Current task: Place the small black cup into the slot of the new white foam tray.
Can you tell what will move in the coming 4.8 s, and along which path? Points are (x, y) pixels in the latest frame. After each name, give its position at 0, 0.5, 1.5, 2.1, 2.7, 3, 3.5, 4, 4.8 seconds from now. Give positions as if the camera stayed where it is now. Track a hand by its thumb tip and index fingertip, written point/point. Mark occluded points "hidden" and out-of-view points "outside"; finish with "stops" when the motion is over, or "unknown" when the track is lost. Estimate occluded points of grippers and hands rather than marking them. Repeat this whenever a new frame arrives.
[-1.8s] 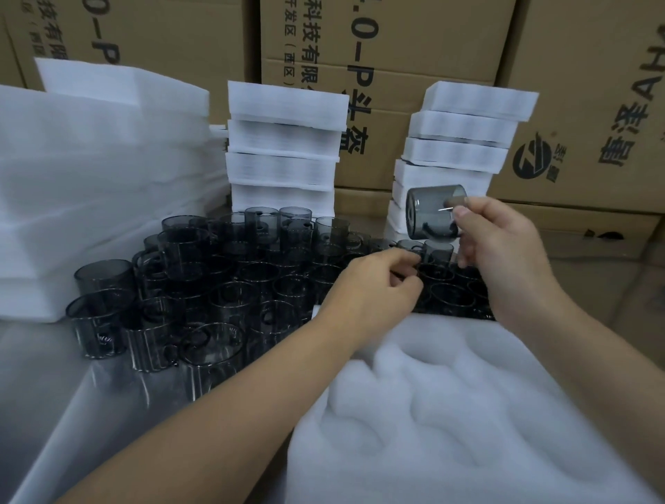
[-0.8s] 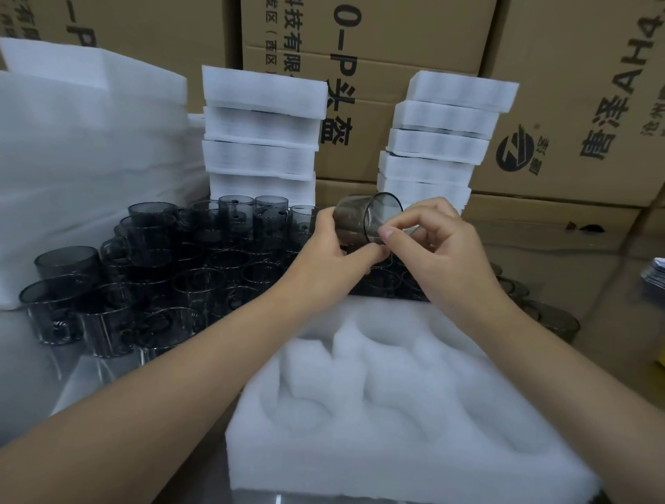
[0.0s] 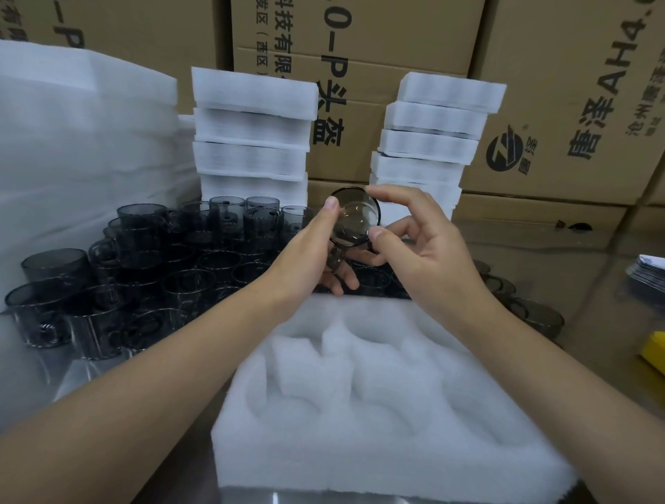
smoky black glass cup: (353, 217) (358, 220) (293, 303) (295, 305) (296, 318) (297, 320) (293, 318) (307, 319) (307, 319)
smoky black glass cup: (263, 230) (263, 230) (263, 230) (263, 230) (263, 230) (263, 230) (263, 230) (268, 227) (327, 203)
left hand: (334, 195)/(360, 211) (340, 195)/(364, 222) (283, 307)/(308, 303) (288, 300)/(323, 273) (294, 329)/(314, 300) (288, 333)/(310, 302) (292, 244)/(286, 211) (261, 237)/(266, 189) (320, 213)/(319, 218)
right hand: (370, 227)/(365, 188) (349, 250)/(364, 174) (321, 322)/(297, 282) (325, 285)/(302, 268) (321, 313)/(307, 297) (318, 325)/(306, 305) (318, 323)/(306, 307) (319, 323)/(308, 306) (366, 239)/(342, 243)

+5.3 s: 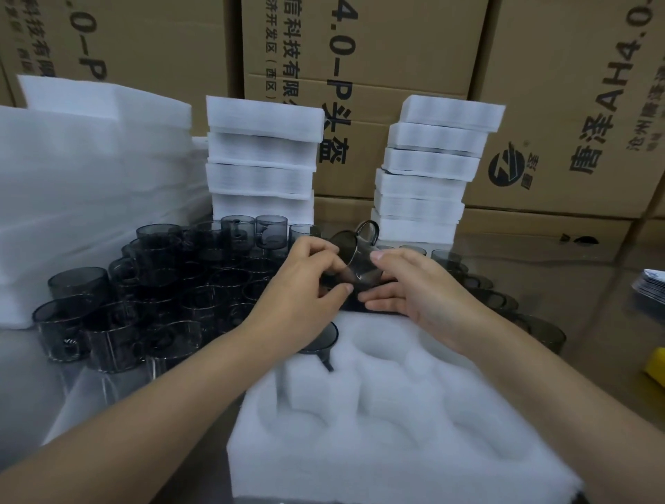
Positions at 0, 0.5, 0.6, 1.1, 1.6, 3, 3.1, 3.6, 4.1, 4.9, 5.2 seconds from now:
smoky black glass cup: (353, 258) (350, 264) (350, 265) (354, 274) (358, 285) (381, 337) stops
left hand: (348, 283)/(351, 279) (365, 293)/(341, 221) (368, 294)/(342, 221) (358, 301)/(355, 236) (345, 306)/(371, 241) (387, 313)/(386, 301) (388, 320)/(386, 307) (385, 333)/(389, 320) (383, 339)/(390, 321) (365, 334)/(376, 302) (368, 337)/(388, 310)
right hand: (368, 250)/(361, 262) (363, 260)/(360, 255) (364, 264)/(363, 253) (373, 253)/(354, 257) (364, 261)/(367, 276) (369, 306)/(360, 307) (368, 312)/(363, 310) (362, 333)/(359, 314) (365, 342)/(362, 314) (385, 311)/(378, 317) (380, 321)/(375, 320)

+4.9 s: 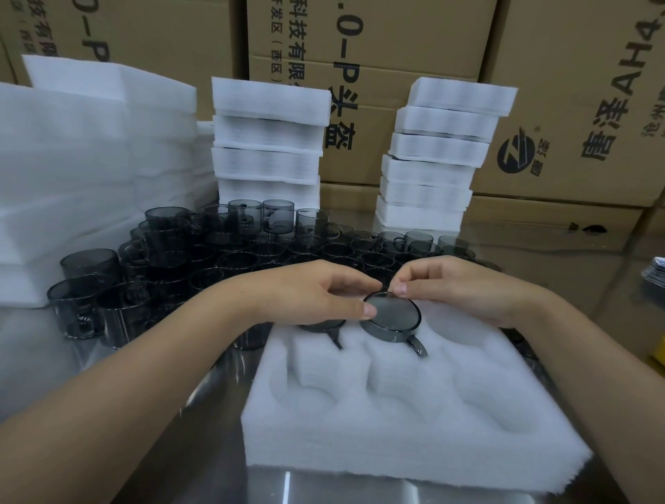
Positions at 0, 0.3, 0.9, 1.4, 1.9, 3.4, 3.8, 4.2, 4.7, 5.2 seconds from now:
smoky black glass cup: (391, 316) (391, 320) (389, 320) (405, 322) stops
smoky black glass cup: (311, 227) (311, 227) (311, 227) (311, 227) (315, 216) (429, 255) (431, 255) (442, 266) (463, 292) (466, 311)
left hand: (374, 314)/(384, 284) (376, 318)/(396, 292) (386, 325)/(400, 294) (322, 217)/(329, 196) (308, 234)/(299, 223) (406, 284)/(404, 277) (411, 293)/(424, 226) (424, 293)/(421, 259) (403, 286)/(434, 270) (395, 280)/(439, 276)
right hand: (394, 291)/(386, 299) (387, 303)/(383, 302) (392, 320)/(376, 301) (391, 318)/(376, 303) (387, 315)/(374, 304) (417, 239)/(418, 241) (421, 239)/(422, 241) (424, 243)/(436, 256) (448, 254)/(454, 276) (455, 275)/(455, 296)

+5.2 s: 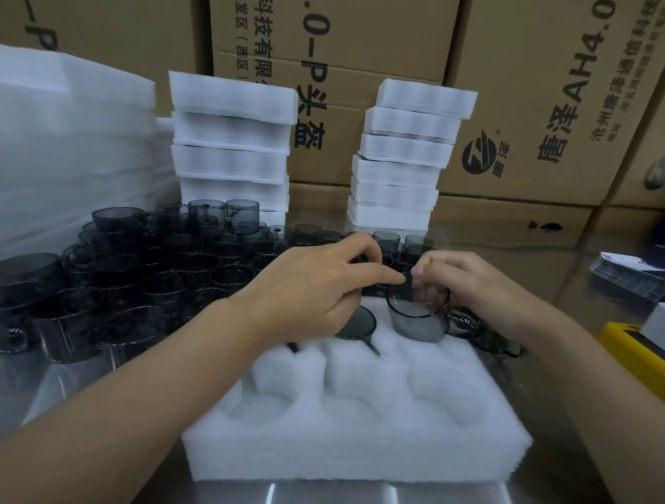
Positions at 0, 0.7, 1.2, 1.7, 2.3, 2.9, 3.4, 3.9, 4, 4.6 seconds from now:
smoky black glass cup: (418, 309) (417, 313) (417, 315) (419, 319) (418, 324) stops
smoky black glass cup: (242, 216) (242, 216) (242, 216) (242, 216) (242, 216) (242, 216) (248, 212) (251, 210) (253, 210) (301, 193)
left hand: (354, 279)/(398, 274) (354, 279)/(395, 285) (354, 282)/(401, 294) (360, 292)/(410, 301) (370, 314)/(407, 323) (373, 309)/(407, 320) (272, 217)/(275, 180) (260, 225)/(256, 192) (259, 225)/(255, 194) (307, 211)/(304, 208)
right hand: (411, 273)/(414, 294) (399, 289)/(419, 293) (407, 294)/(412, 298) (410, 312)/(413, 298) (398, 318)/(411, 307) (395, 319)/(412, 306) (395, 325)/(412, 309) stops

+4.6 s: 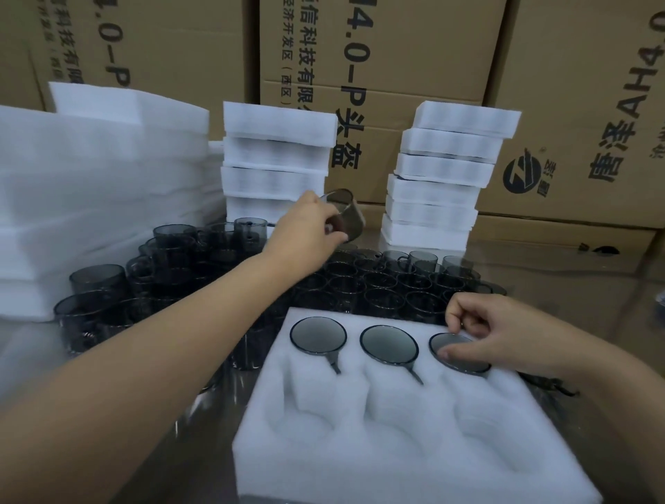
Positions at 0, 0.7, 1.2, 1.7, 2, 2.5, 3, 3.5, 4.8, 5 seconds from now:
smoky black glass cup: (343, 215) (396, 261) (398, 269) (383, 276) (382, 279) (378, 279) (377, 279) (303, 375) (301, 398) (305, 400)
left hand: (347, 232)/(344, 229) (406, 283)/(403, 272) (394, 287)/(387, 238) (397, 305)/(384, 246) (398, 308)/(384, 249) (394, 309)/(378, 240) (399, 310)/(379, 245) (269, 395)/(339, 326) (261, 398)/(319, 341) (273, 401)/(318, 344)
right hand: (434, 352)/(451, 332) (406, 200)/(408, 223) (396, 245)/(394, 263) (385, 255)/(374, 253) (393, 243)/(370, 256) (394, 248)/(374, 263) (398, 251)/(373, 263) (365, 289)/(350, 294) (318, 375)/(311, 357) (318, 390)/(310, 362)

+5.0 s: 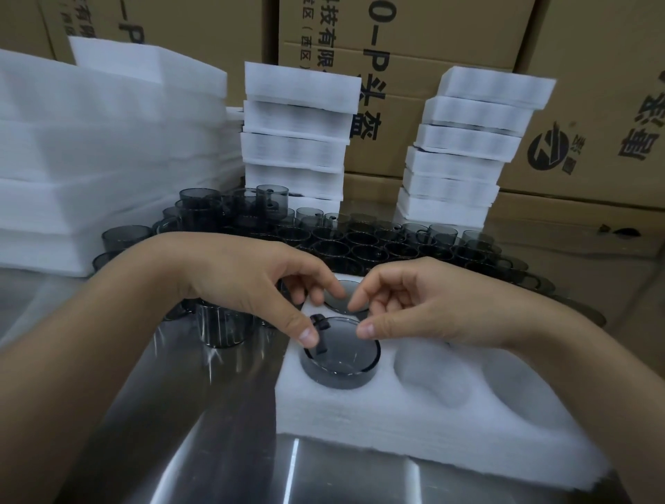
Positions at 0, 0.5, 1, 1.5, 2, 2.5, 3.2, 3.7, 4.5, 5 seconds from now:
smoky black glass cup: (201, 221) (201, 221) (204, 215) (214, 210) (338, 197) (389, 243) (401, 252) (405, 258) (450, 321) (451, 354)
left hand: (314, 350)/(350, 304) (312, 356)/(352, 311) (218, 225)/(197, 208) (217, 216)/(214, 214) (347, 224)/(342, 213) (375, 269)/(374, 264) (382, 282)/(372, 190) (381, 287)/(372, 188) (383, 272)/(378, 253) (378, 270)/(389, 268)
right hand: (357, 341)/(345, 319) (350, 352)/(343, 326) (359, 310)/(350, 311) (370, 299)/(359, 307) (411, 217)/(381, 235) (409, 217)/(396, 215) (415, 249)/(394, 236) (416, 248)/(391, 233) (431, 295)/(454, 290) (434, 321)/(458, 314)

